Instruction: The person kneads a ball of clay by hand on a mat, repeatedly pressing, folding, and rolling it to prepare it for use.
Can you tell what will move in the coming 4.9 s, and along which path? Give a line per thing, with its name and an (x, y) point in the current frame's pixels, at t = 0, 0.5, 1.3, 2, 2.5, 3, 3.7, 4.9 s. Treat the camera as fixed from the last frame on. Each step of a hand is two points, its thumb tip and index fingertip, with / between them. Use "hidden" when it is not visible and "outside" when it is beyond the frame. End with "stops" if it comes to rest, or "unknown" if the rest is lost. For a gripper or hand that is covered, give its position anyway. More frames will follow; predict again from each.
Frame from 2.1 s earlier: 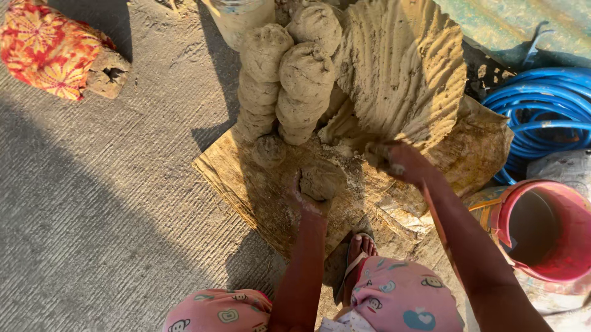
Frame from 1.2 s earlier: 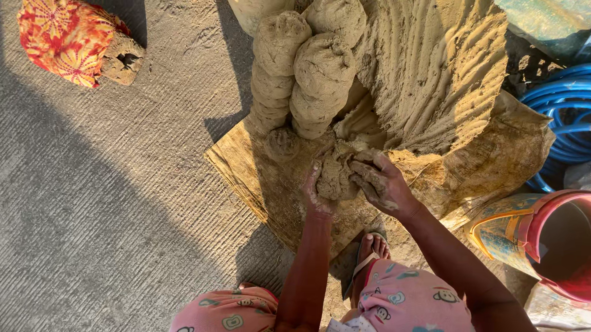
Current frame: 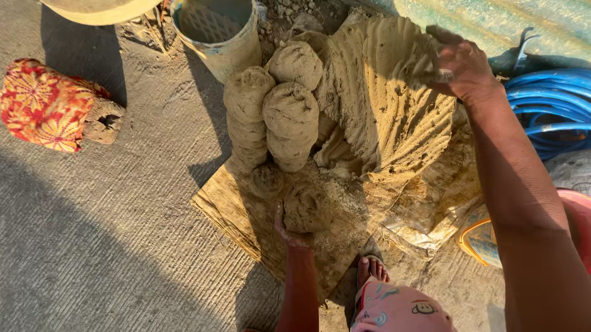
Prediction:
ball of wet clay: (307, 208) (319, 201) (330, 207) (355, 194) (353, 202) (353, 205) (340, 195) (261, 170)
left hand: (280, 207)/(291, 193) (290, 198)/(304, 183) (302, 198)/(320, 175) (317, 183)/(336, 168) (317, 187)/(338, 168) (319, 186)/(337, 167) (316, 195)/(326, 181) (248, 162)/(238, 159)
right hand: (423, 76)/(432, 59) (415, 153)/(414, 138) (434, 183)/(395, 166) (406, 179)/(382, 141) (383, 161)/(376, 152) (381, 186)/(370, 164) (364, 190)/(359, 165) (399, 200)/(410, 180)

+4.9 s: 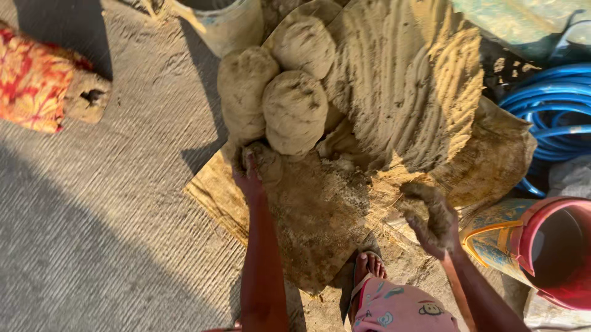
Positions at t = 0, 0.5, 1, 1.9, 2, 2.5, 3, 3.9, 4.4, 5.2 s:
ball of wet clay: hidden hidden (424, 116) (347, 206) (346, 202) (355, 198) (331, 212) (338, 190) (362, 207) (364, 199)
left hand: (249, 153)/(238, 148) (251, 153)/(234, 146) (333, 200)/(334, 190) (324, 189)/(342, 181) (323, 192)/(342, 181) (325, 192)/(341, 181) (305, 198)/(320, 187) (310, 188)/(328, 177) (320, 187)/(342, 173) (333, 185)/(352, 171)
right hand: (408, 209)/(423, 189) (492, 21)/(472, 22) (429, 111)/(421, 105) (490, 76)/(471, 54) (479, 116)/(449, 108) (358, 225)/(357, 201) (480, 32)/(469, 37) (361, 222)/(361, 191) (403, 182)/(369, 167) (404, 191)/(379, 160)

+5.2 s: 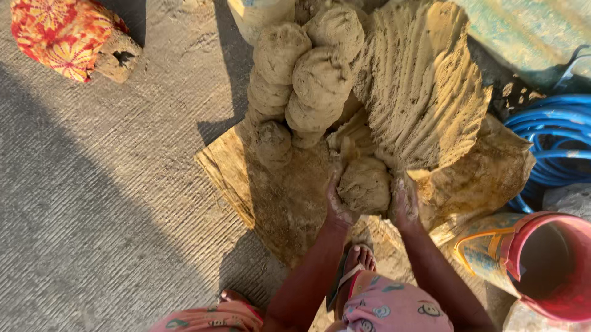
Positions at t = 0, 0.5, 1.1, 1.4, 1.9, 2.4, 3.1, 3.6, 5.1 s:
ball of wet clay: (364, 185) (369, 175) (368, 181) (356, 185) (363, 175) (329, 192) (323, 190) (344, 184) (280, 127)
left hand: (335, 172)/(354, 161) (336, 167)/(359, 157) (332, 171)/(354, 156) (326, 173)/(344, 161) (335, 174)/(333, 176) (304, 179)/(317, 171) (297, 185)/(304, 179) (316, 175)/(307, 163) (241, 191)/(239, 186)
right hand: (404, 174)/(383, 147) (427, 166)/(399, 144) (407, 160)/(380, 147) (390, 177)/(375, 150) (388, 170)/(367, 157) (340, 210)/(326, 179) (459, 142)/(462, 132) (365, 177)/(367, 165) (437, 17)/(449, 4)

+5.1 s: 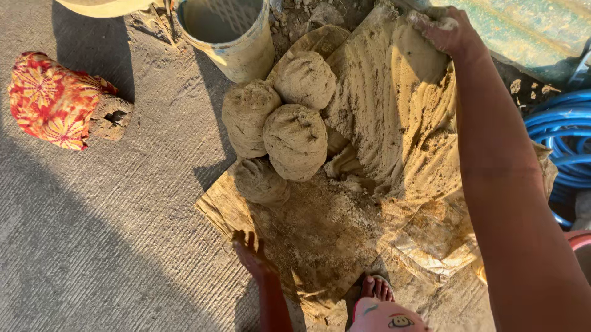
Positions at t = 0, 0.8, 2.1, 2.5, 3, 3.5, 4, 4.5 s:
ball of wet clay: hidden (379, 235) (348, 228) (336, 228) (341, 214) (341, 221) (361, 227) (365, 210)
left hand: (236, 237)/(235, 228) (352, 215)/(380, 203) (316, 217)/(333, 201) (308, 220)/(324, 207) (311, 213)/(327, 199) (311, 214)/(330, 197) (320, 208)/(343, 192) (320, 205)/(351, 189)
right hand: (417, 29)/(429, 12) (387, 222)/(382, 179) (355, 238)/(354, 216) (438, 114)/(450, 90) (410, 180)/(414, 163) (352, 257)/(345, 223) (410, 212)/(377, 180) (451, 218)/(416, 167)

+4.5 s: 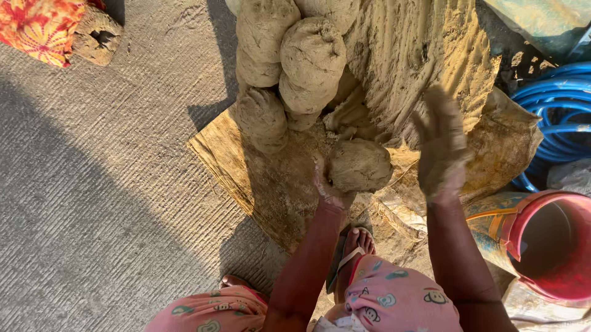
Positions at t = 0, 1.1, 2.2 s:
ball of wet clay: (360, 166) (360, 163) (323, 163)
left hand: (317, 157)/(348, 145) (323, 148)/(349, 133) (297, 165)/(305, 153)
right hand: (456, 157)/(427, 110) (431, 141)/(395, 113) (434, 138)/(429, 143)

